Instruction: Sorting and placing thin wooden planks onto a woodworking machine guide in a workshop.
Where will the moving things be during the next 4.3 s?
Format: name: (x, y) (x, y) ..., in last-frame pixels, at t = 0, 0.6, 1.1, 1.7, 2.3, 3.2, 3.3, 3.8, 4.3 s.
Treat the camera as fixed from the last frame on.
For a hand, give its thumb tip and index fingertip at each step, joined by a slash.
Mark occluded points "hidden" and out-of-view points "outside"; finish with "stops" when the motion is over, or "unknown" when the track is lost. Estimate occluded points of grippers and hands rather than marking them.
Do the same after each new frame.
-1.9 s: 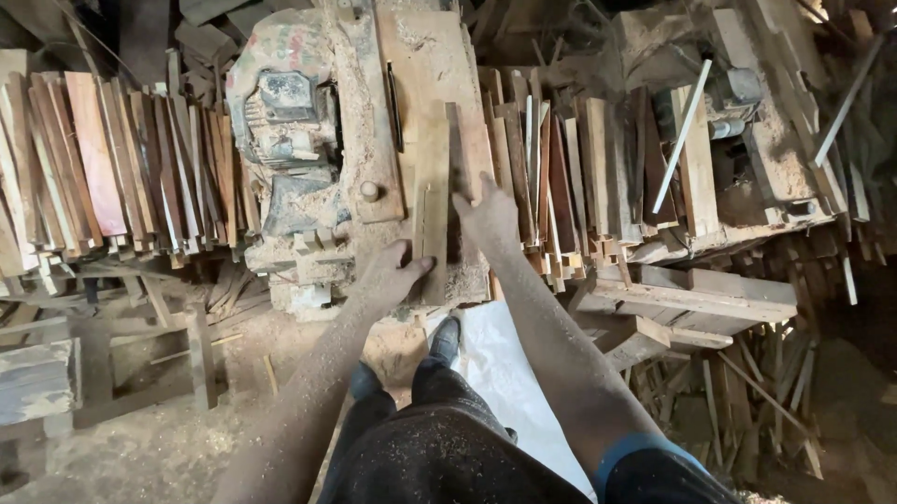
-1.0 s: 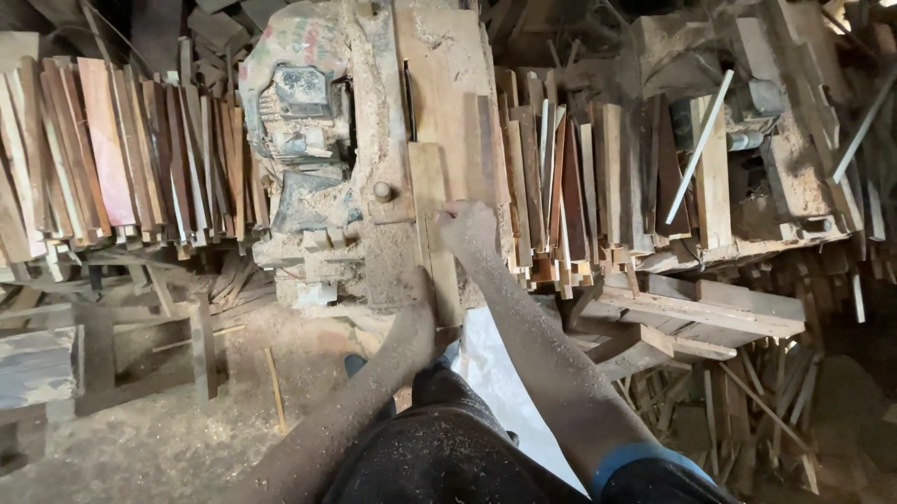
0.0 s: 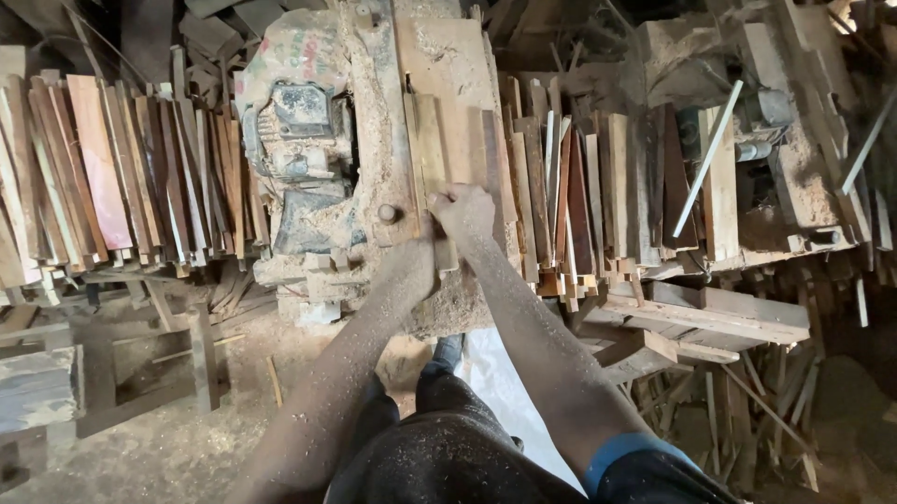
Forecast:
light wooden plank: (432, 179) (437, 224) (498, 205) (444, 245) (431, 243) (425, 180) (425, 175) (420, 139) (440, 251)
thin pale wooden strip: hidden (422, 212) (471, 201) (479, 174) stops
left hand: (431, 269)/(430, 220) (436, 315)/(421, 284) (477, 260)/(469, 263) (453, 298)/(440, 283) (440, 344)/(421, 285) (437, 280)/(428, 227) (428, 266)/(427, 223) (421, 225)/(424, 221) (441, 309)/(430, 308)
right hand: (422, 199)/(426, 198) (434, 252)/(450, 249) (500, 215)/(507, 204) (439, 258)/(446, 252) (403, 236)/(423, 224) (427, 213)/(430, 209) (428, 212)/(433, 209) (420, 174)/(423, 172) (463, 281)/(451, 273)

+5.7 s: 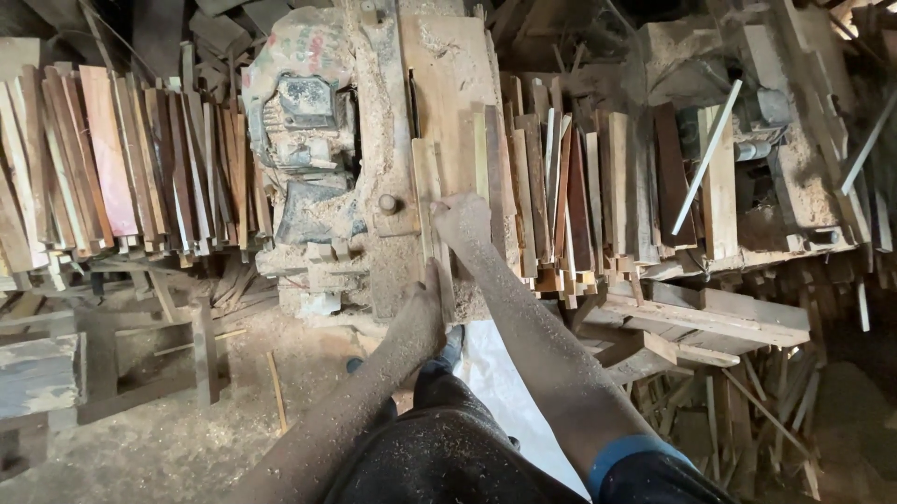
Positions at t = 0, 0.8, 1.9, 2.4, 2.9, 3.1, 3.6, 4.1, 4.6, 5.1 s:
light wooden plank: (435, 227) (429, 173) (471, 224) (470, 223) (438, 214) (444, 219) (436, 217) (447, 207) (426, 229) (425, 220)
thin pale wooden strip: (422, 217) (413, 158) (443, 210) (469, 185) (463, 196) (464, 197) (471, 192) (471, 181) stops
left hand: (438, 333)/(426, 263) (425, 252)/(423, 206) (460, 294)/(444, 271) (484, 250)/(478, 249) (450, 277)/(440, 279) (457, 282)/(434, 272) (447, 287)/(428, 287) (444, 275)/(433, 263) (451, 315)/(429, 304) (440, 338)/(428, 277)
right hand: (430, 210)/(429, 206) (421, 190)/(425, 189) (463, 247)/(478, 238) (468, 229)/(473, 229) (457, 205)/(470, 197) (458, 205)/(468, 195) (441, 206)/(456, 208) (454, 199)/(455, 199) (412, 236)/(426, 250) (413, 220)/(421, 228)

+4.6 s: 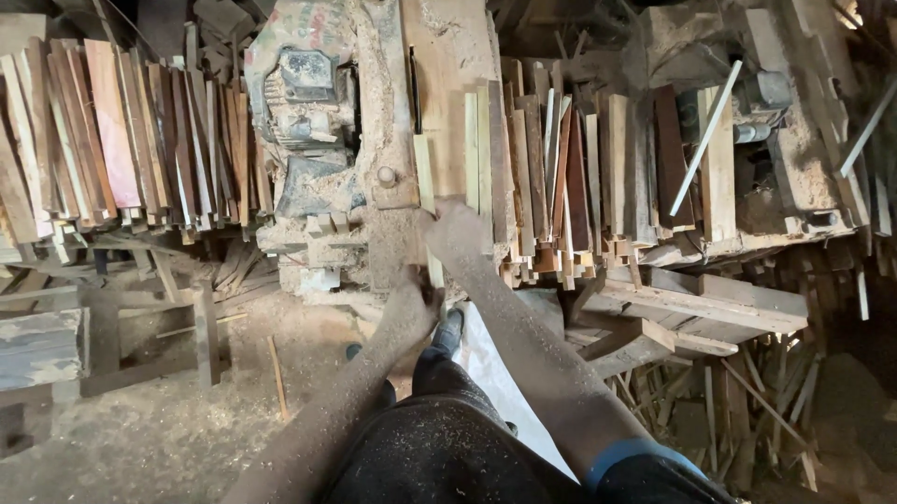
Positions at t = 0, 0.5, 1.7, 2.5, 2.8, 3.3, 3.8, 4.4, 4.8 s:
light wooden plank: (428, 213) (425, 204) (423, 127) (433, 231) (470, 158) stops
dark brown wooden strip: (498, 162) (498, 162) (498, 162) (498, 162) (443, 141) (429, 215) (422, 190) (421, 158) (419, 143)
left hand: (450, 291)/(428, 281) (438, 315)/(427, 254) (421, 222)/(420, 215) (439, 249)/(433, 270) (443, 254)/(432, 245) (460, 305)/(432, 269) (431, 297)/(427, 231) (425, 245)/(424, 207) (420, 225)/(421, 211)
right hand: (411, 211)/(425, 227) (413, 197)/(421, 206) (409, 157)/(422, 158) (442, 232)/(431, 204) (433, 153)/(447, 186) (414, 208)/(423, 212) (412, 182)/(421, 189) (418, 178)/(425, 173) (425, 162)/(421, 160)

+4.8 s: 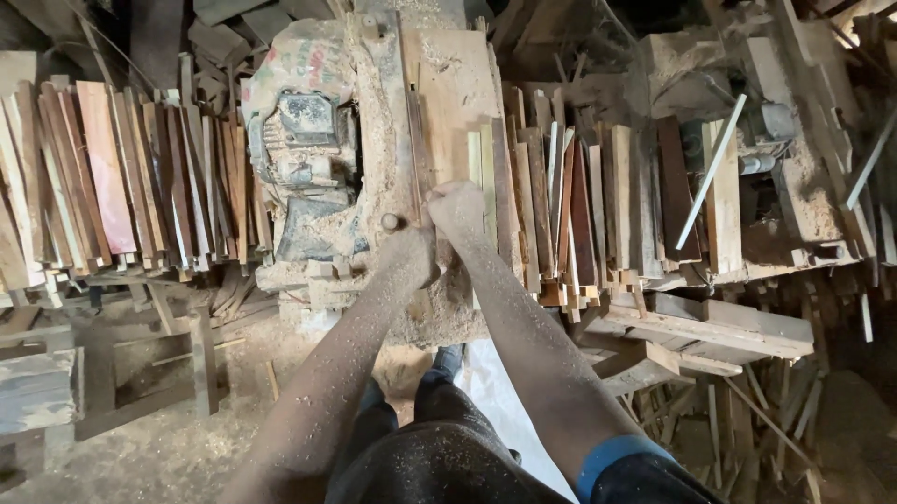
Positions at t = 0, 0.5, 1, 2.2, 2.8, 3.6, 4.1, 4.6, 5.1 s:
dark brown wooden strip: (419, 171) (418, 189) (490, 208) hidden hidden hidden hidden hidden hidden
bundle of thin wooden strips: hidden hidden hidden (413, 176) (79, 196) (8, 171) hidden hidden hidden
left hand: (423, 261)/(423, 246) (452, 284)/(441, 246) (493, 295)/(467, 280) (411, 262)/(401, 245) (106, 262)/(99, 253) (51, 225)/(36, 209) (181, 220)/(193, 204) (528, 251)/(532, 229) (596, 254)/(595, 236)
right hand: (427, 196)/(423, 194) (432, 227)/(431, 231) (474, 258)/(482, 247) (406, 264)/(411, 247) (109, 266)/(119, 255) (11, 229)/(44, 206) (207, 219)/(224, 190) (520, 233)/(524, 220) (612, 241)/(609, 245)

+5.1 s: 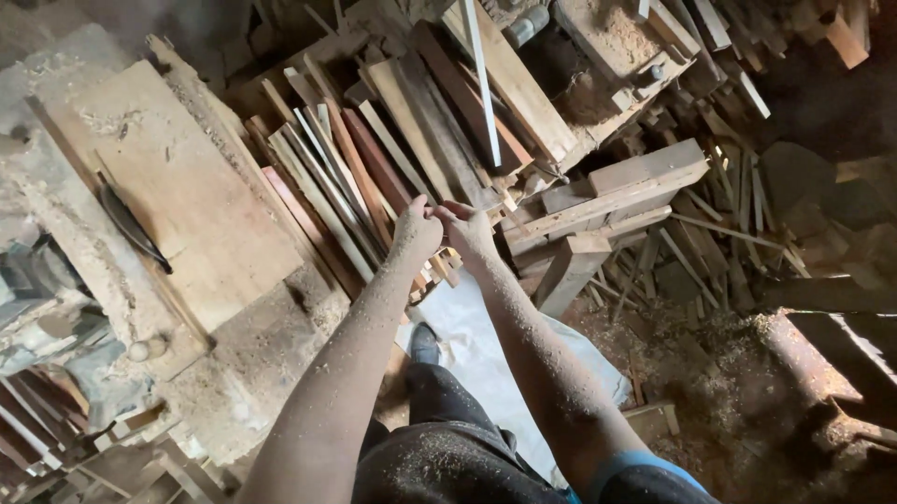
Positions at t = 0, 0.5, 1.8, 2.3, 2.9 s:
wide tan wooden plank: (411, 129) (405, 135) (259, 322) (244, 324) (221, 284)
left hand: (433, 219)/(430, 197) (431, 205)/(421, 204) (290, 401)/(281, 386) (306, 425)/(260, 384) (277, 384)/(235, 343)
right hand: (430, 205)/(442, 202) (449, 192)/(453, 191) (232, 327)/(246, 307) (229, 322)/(229, 314) (217, 299)/(220, 285)

